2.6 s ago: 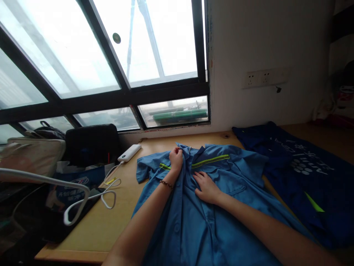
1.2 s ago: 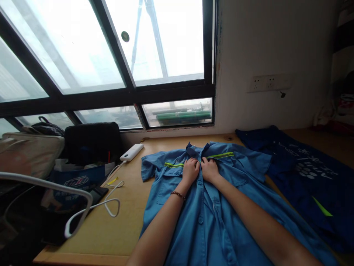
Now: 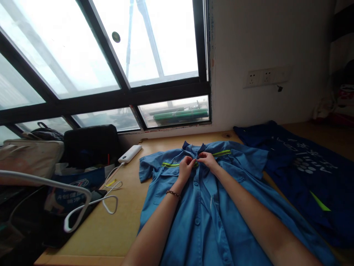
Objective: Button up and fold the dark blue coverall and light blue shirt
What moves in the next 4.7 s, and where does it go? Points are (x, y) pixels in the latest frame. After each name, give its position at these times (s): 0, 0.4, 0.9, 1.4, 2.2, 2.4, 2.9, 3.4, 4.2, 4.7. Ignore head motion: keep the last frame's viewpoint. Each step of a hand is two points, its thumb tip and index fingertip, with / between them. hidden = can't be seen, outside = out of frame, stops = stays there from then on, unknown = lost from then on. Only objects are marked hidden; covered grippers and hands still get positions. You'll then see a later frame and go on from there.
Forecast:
right hand: (197, 158)/(198, 156) (198, 160)/(199, 159) (199, 161)/(198, 159) (198, 160)/(197, 158) (197, 161)/(195, 161) (196, 161)/(195, 161) (194, 161)/(193, 160) (193, 160)/(194, 159) (197, 161)/(197, 164) (199, 156)/(200, 162)

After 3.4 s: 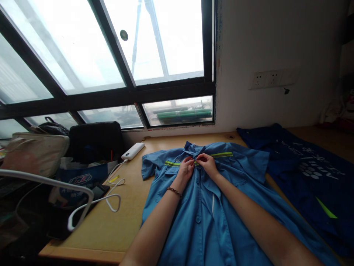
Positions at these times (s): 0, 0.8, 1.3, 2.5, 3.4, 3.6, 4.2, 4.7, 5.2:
right hand: (196, 160)/(197, 159) (199, 161)/(200, 164) (201, 156)/(203, 162) (198, 182)/(200, 184) (208, 176)/(206, 176) (206, 168)/(204, 167) (207, 162)/(204, 161) (211, 161)/(205, 161) (204, 167)/(200, 166)

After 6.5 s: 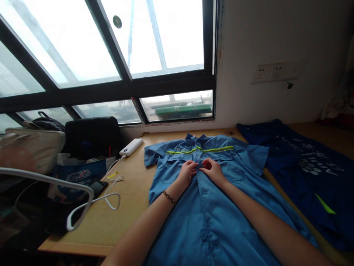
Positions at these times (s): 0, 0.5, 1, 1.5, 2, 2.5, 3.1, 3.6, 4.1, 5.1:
light blue button-up shirt: (207, 194) (207, 194) (207, 194) (206, 190) (205, 179) (206, 182) stops
left hand: (198, 165)/(194, 164) (200, 165)/(195, 162) (201, 168)/(200, 162) (194, 161)/(192, 154) (194, 150)/(193, 145) (200, 166)/(202, 164) (199, 168)/(199, 160) (199, 173)/(201, 170) (200, 172)/(202, 170) (203, 168)/(202, 166)
right hand: (200, 168)/(202, 165) (203, 165)/(200, 161) (203, 166)/(202, 164) (205, 161)/(208, 154) (204, 151)/(207, 145) (206, 150)/(208, 147) (201, 175)/(204, 171) (202, 175)/(205, 172) (206, 177)/(207, 173) (206, 159)/(208, 161)

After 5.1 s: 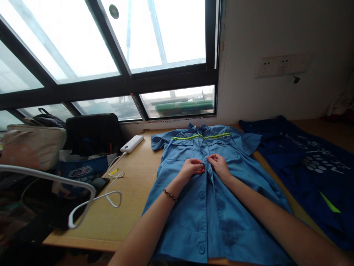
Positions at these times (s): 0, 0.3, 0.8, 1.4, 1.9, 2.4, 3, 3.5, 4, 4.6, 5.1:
left hand: (205, 165)/(203, 163) (204, 165)/(202, 163) (205, 163)/(204, 161) (204, 162)/(203, 161) (206, 166)/(203, 165) (204, 161)/(203, 163) (201, 163)/(197, 162) (200, 164)/(196, 159) (202, 160)/(200, 162) (203, 167)/(204, 165) (204, 167)/(202, 166)
right hand: (207, 156)/(210, 158) (207, 157)/(209, 158) (207, 157)/(209, 158) (206, 161)/(205, 159) (205, 161)/(203, 161) (205, 162)/(203, 159) (203, 165)/(203, 159) (202, 166)/(203, 161) (201, 166)/(200, 168) (212, 160)/(207, 159) (209, 164)/(203, 162)

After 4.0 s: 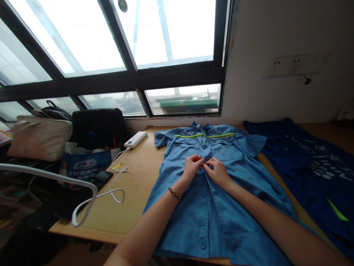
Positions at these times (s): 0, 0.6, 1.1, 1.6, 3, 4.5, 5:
left hand: (206, 160)/(204, 161) (206, 167)/(207, 164) (207, 166)/(206, 166) (208, 165)/(205, 164) (205, 162)/(199, 158) (207, 178)/(205, 172) (209, 178)/(205, 178)
right hand: (204, 166)/(204, 168) (216, 160)/(211, 159) (212, 164)/(207, 162) (209, 162)/(206, 164) (205, 164)/(208, 161) unknown

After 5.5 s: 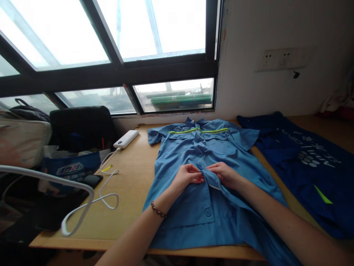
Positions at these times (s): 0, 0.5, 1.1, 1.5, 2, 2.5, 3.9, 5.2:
left hand: (205, 174)/(200, 173) (204, 172)/(200, 174) (200, 172)/(195, 168) (201, 170)/(196, 167) (203, 172)/(198, 167) (205, 172)/(200, 164) (214, 221)/(212, 217) (216, 213)/(213, 214)
right hand: (207, 172)/(204, 172) (203, 176)/(205, 178) (201, 178)/(204, 176) (199, 175)/(205, 175) (202, 168)/(207, 177) (203, 165)/(211, 176) (235, 201)/(232, 200) (218, 213)/(220, 221)

